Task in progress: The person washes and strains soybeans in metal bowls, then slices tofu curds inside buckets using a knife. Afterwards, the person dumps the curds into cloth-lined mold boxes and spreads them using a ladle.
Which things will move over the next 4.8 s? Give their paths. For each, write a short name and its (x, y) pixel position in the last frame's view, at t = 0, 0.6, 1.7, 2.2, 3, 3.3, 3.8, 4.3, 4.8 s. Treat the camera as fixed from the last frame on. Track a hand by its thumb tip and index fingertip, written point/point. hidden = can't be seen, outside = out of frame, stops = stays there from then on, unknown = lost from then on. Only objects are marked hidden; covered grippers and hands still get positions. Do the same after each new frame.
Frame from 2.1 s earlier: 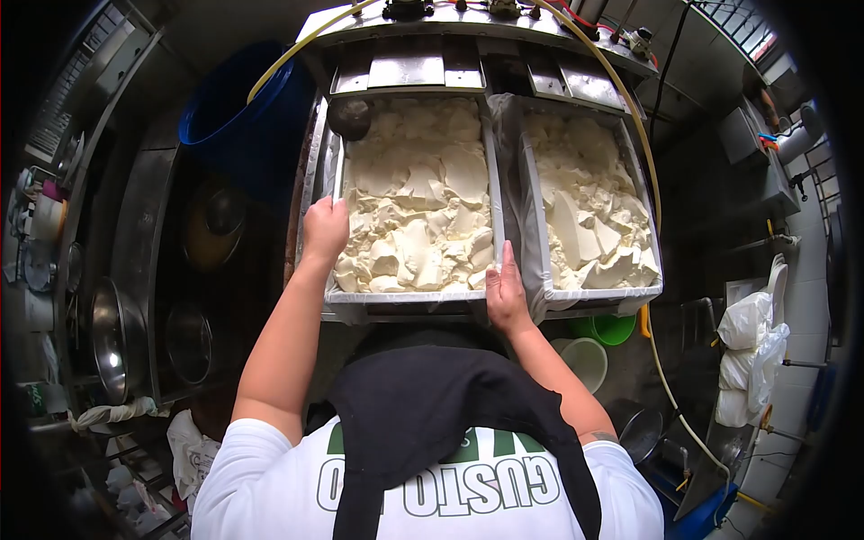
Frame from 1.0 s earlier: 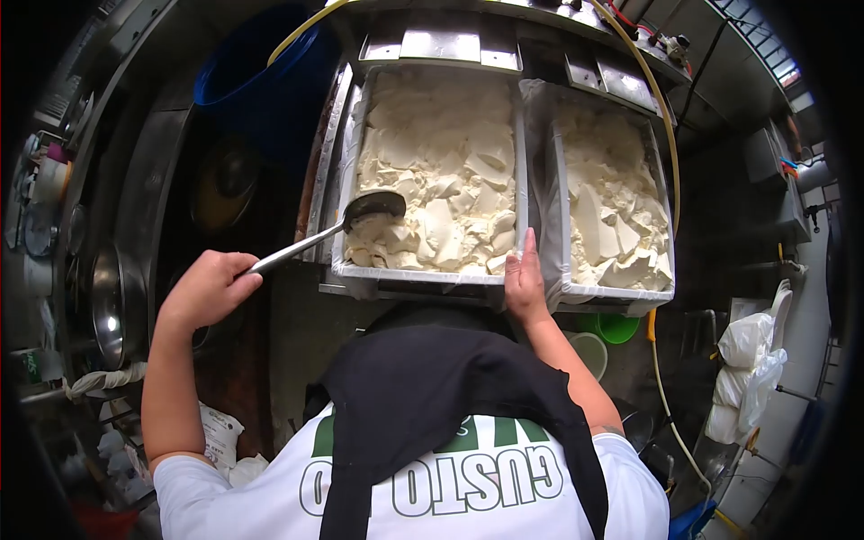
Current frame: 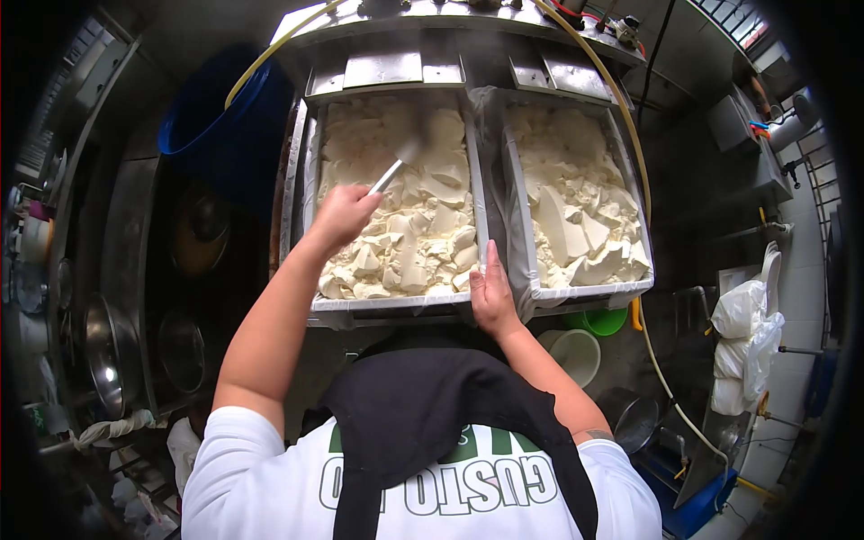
long-handled metal ladle: (400, 162) (366, 190) (360, 140) (402, 141) (323, 292) (316, 291) (398, 267) (378, 139) (492, 176)
left hand: (377, 192)/(372, 207) (330, 258)/(325, 259) (362, 179)/(366, 190) (390, 183)/(391, 196) (256, 357)/(254, 341) (244, 355)/(242, 346) (342, 338)/(343, 353) (350, 207)/(341, 202) (435, 253)/(432, 261)
right hand: (474, 270)/(492, 240) (474, 268)/(493, 238) (522, 340)/(537, 322) (570, 333)/(575, 319) (553, 332)/(560, 318) (545, 331)/(553, 315) (549, 335)/(558, 321) (551, 339)/(560, 324) (603, 321)/(612, 308)

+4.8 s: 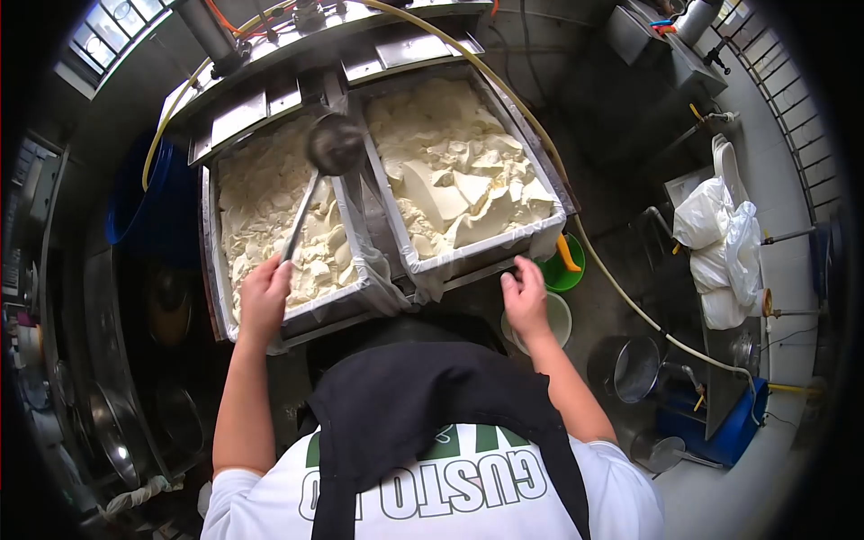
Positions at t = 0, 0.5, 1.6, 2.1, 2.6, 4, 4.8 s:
long-handled metal ladle: (317, 175) (442, 151) (398, 95) (419, 104) (422, 102) (417, 124) (394, 127)
left hand: (286, 260)/(290, 268) (404, 198)/(401, 216) (363, 152)/(357, 146) (426, 138)/(425, 146) (438, 131)/(427, 140) (413, 179)/(411, 195) (380, 186)/(370, 194)
right hand: (506, 273)/(517, 257) (534, 218)/(556, 199) (532, 227)/(549, 202) (577, 229)/(581, 210) (611, 219)/(610, 207) (566, 238)/(571, 211) (574, 233)/(581, 209)

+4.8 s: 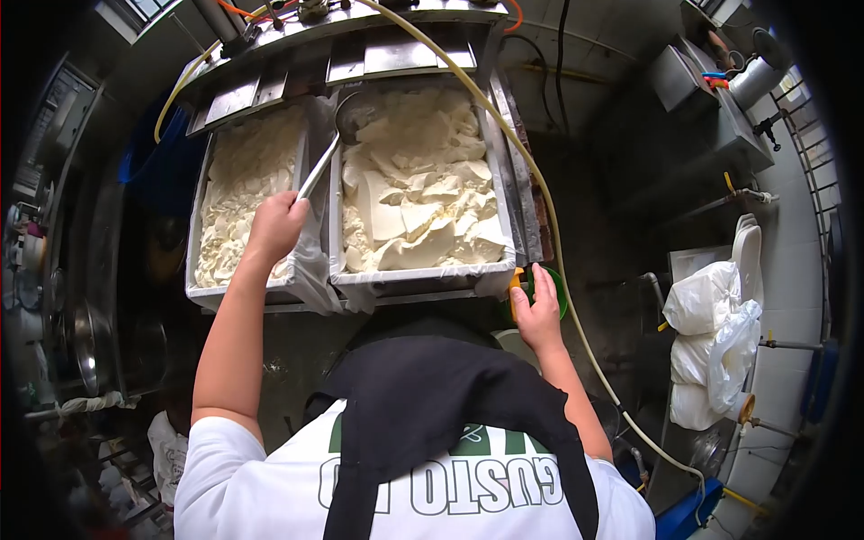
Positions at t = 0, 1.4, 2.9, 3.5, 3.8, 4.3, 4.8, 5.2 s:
long-handled metal ladle: (336, 140) (374, 162) (396, 254) (401, 234) (365, 139) (330, 207) (322, 211) (343, 264)
left hand: (306, 198)/(303, 202) (334, 217)/(342, 225) (317, 296)/(323, 293) (333, 279)/(342, 288) (328, 204)/(324, 205) (255, 257)/(254, 260) (252, 278)/(251, 272) (259, 301)/(261, 291)
right hand: (516, 287)/(536, 262) (500, 285)/(519, 260) (497, 302)/(515, 276) stops

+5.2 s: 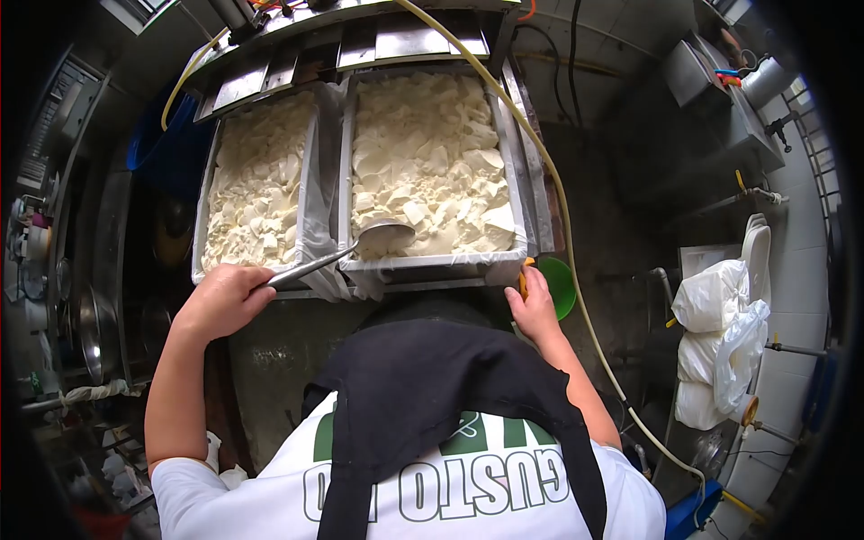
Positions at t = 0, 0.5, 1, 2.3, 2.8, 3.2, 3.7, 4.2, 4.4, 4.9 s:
long-handled metal ladle: (352, 248) (380, 172) (428, 100) (463, 233) (438, 214) (390, 115) (381, 94) (383, 106) (362, 108) (400, 101)
left hand: (266, 286)/(268, 275) (322, 237)/(324, 239) (423, 132)/(419, 143) (403, 284)/(396, 300) (373, 272)/(381, 283) (370, 171)/(370, 182) (347, 164)/(345, 146) (338, 179)/(337, 157) (348, 171)/(342, 154) (414, 131)/(416, 138)

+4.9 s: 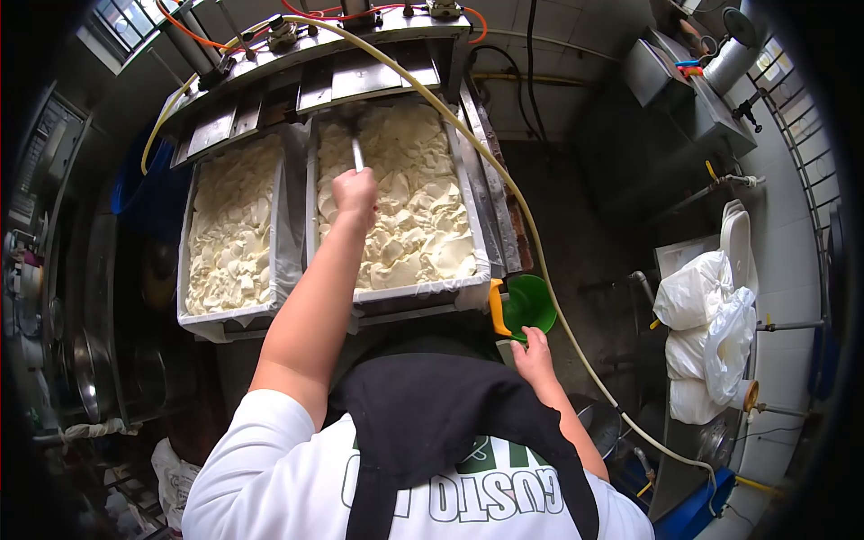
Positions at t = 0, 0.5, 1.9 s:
long-handled metal ladle: (355, 140) (389, 142) (309, 253)
left hand: (371, 169)/(372, 174) (388, 178)/(391, 184) (245, 316)/(252, 312)
right hand: (513, 340)/(524, 324) (515, 337)/(526, 321) (463, 280)/(478, 251)

